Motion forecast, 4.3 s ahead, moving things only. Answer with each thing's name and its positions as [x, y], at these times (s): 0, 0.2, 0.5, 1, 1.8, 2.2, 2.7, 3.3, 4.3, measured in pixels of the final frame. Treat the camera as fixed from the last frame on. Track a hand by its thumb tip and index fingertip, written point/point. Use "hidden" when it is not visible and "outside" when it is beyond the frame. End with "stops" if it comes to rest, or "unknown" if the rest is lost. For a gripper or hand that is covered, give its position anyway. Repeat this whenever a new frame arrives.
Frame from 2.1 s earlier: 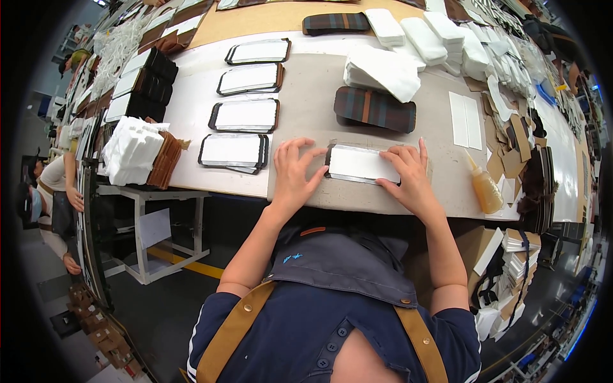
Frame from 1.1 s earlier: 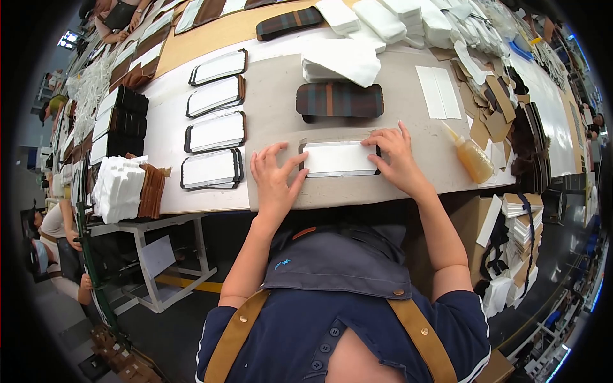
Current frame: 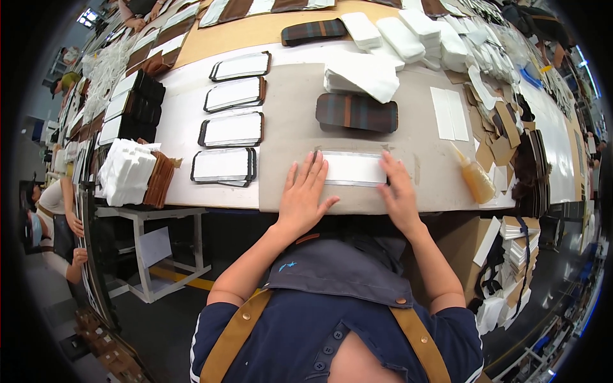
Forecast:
dark-edged panel with white backing: [351, 169] [353, 168] [351, 168] [244, 127] [232, 130] stops
plaid fabric piece: [357, 112] [357, 112] [357, 112] [357, 112] [358, 112] [362, 118] [355, 157] [352, 166] [352, 167]
left hand: [337, 198]/[323, 161] [324, 179]/[312, 152] [319, 174]/[304, 146] [211, 126]/[197, 113] [252, 133]/[275, 123] [256, 134]/[279, 125] [279, 148]/[292, 138] unknown
right hand: [374, 188]/[383, 159] [390, 161]/[396, 154] [394, 163]/[401, 163] [379, 134]/[378, 118] [382, 129]/[385, 130] [385, 132]/[388, 133] [381, 172]/[374, 167] [378, 182]/[374, 172] [471, 190]/[485, 178]

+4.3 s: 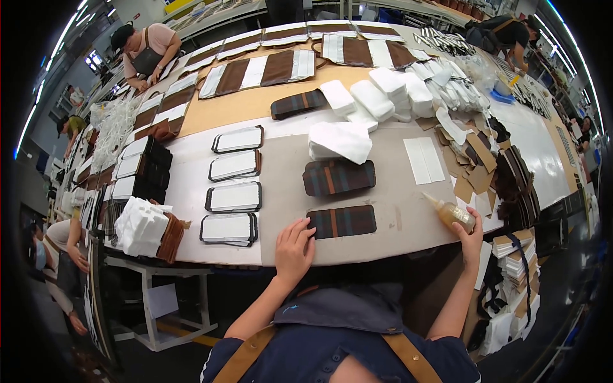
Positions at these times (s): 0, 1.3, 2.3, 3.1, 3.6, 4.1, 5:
amber glue squeeze bottle: [454, 216] [411, 222] [393, 224] [352, 209] [350, 202] [365, 210] [413, 195]
left hand: [313, 239]/[313, 230] [309, 236]/[311, 228] [290, 233]/[295, 227] stops
right hand: [455, 223]/[468, 208] [413, 225]/[429, 211] [393, 227]/[411, 212] [355, 216]/[369, 189] [354, 206]/[359, 177] [375, 209]/[379, 180] [419, 191]/[425, 168]

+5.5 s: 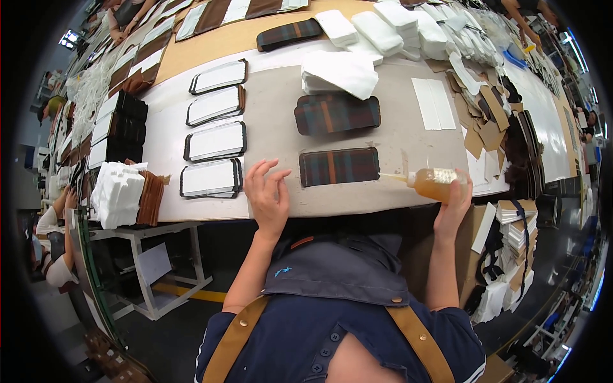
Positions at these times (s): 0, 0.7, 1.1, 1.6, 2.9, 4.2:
amber glue squeeze bottle: [437, 183] [405, 204] [365, 202] [442, 183] [358, 208] [466, 177]
right hand: [454, 180]/[457, 169] [408, 212]/[434, 194] [361, 217]/[393, 189] [465, 187]/[456, 179] [356, 220]/[388, 197] [335, 78]/[339, 74]

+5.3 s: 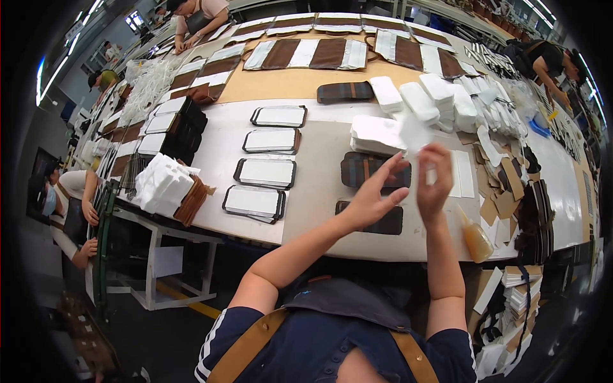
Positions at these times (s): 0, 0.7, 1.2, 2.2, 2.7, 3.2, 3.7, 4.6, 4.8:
thin white padding sheet: [416, 139] [374, 191] [374, 216] [377, 205] [370, 217] stops
left hand: [398, 182]/[400, 159] [358, 185]/[369, 182] [343, 217]/[335, 216] [346, 214]/[340, 212] [342, 223]/[332, 221] [342, 222]/[332, 221] [341, 222]/[332, 221] [340, 220]/[349, 210] [340, 219]/[348, 210]
right hand: [421, 161]/[423, 156] [404, 199]/[394, 198] [397, 220]/[406, 223] [399, 215]/[411, 213] [389, 224]/[402, 225] [390, 223]/[402, 226] [389, 223]/[400, 226] [392, 219]/[400, 214] [395, 219]/[398, 207]

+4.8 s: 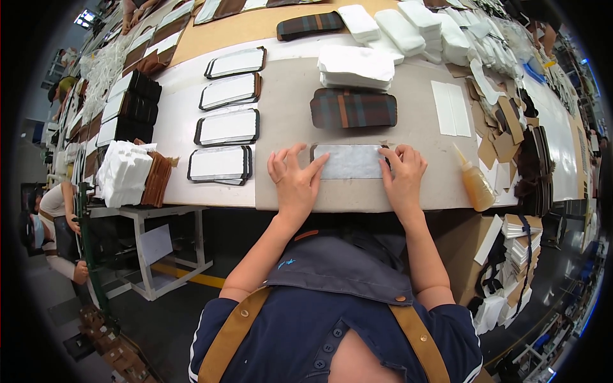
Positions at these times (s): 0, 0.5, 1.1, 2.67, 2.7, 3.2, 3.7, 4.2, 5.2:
white rectangular card strip: [443, 107] [443, 107] [443, 107] [408, 124] [398, 129] [356, 155] [354, 159] stops
left hand: [318, 168]/[327, 157] [318, 168]/[322, 155] [333, 199]/[332, 166] [336, 156]/[320, 126] [343, 153]/[324, 121] [340, 153]/[340, 151] [309, 171]/[308, 158] [311, 173]/[310, 159] [316, 170]/[315, 157]

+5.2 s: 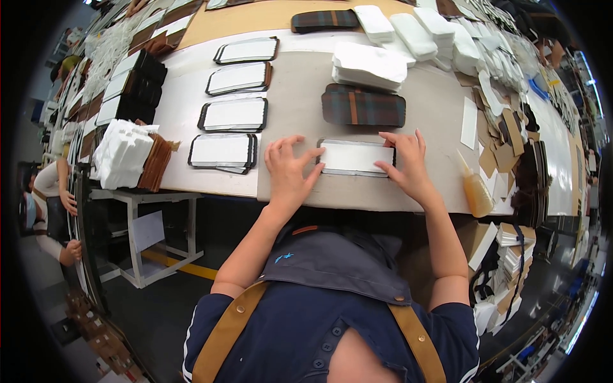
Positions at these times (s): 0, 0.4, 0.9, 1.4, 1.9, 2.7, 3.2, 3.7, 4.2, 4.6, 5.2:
plaid fabric piece: [355, 158] [355, 158] [355, 158] [355, 158] [355, 158] [356, 158] [356, 161] [231, 113] [238, 78] stops
thin white padding sheet: [355, 159] [355, 159] [355, 159] [355, 159] [355, 159] [356, 158] [355, 161] [231, 113] [238, 78] stops
white rectangular card strip: [356, 157] [356, 158] [354, 158] [356, 156] [356, 156] [356, 157] [356, 161] [231, 113] [238, 78] stops
plaid fabric piece: [364, 105] [364, 105] [364, 105] [364, 105] [364, 105] [364, 105] [364, 105] [362, 105] [364, 106] [362, 117] [359, 162]
left hand: [320, 165]/[321, 151] [319, 165]/[319, 152] [315, 165]/[318, 151] [356, 188]/[352, 152] [349, 207]/[343, 165] [301, 146]/[304, 137] [323, 156]/[315, 141] [201, 107]/[201, 104] [207, 76]/[206, 75] [228, 94]/[219, 82] [325, 184]/[329, 163]
right hand: [379, 164]/[383, 141] [390, 160]/[387, 149] [390, 162]/[391, 151] [360, 183]/[362, 155] [363, 196]/[362, 172] [397, 144]/[401, 144] [401, 159]/[408, 160] [379, 127]/[375, 111] [384, 122]/[378, 112] [387, 136]/[380, 122] [375, 180]/[371, 164]

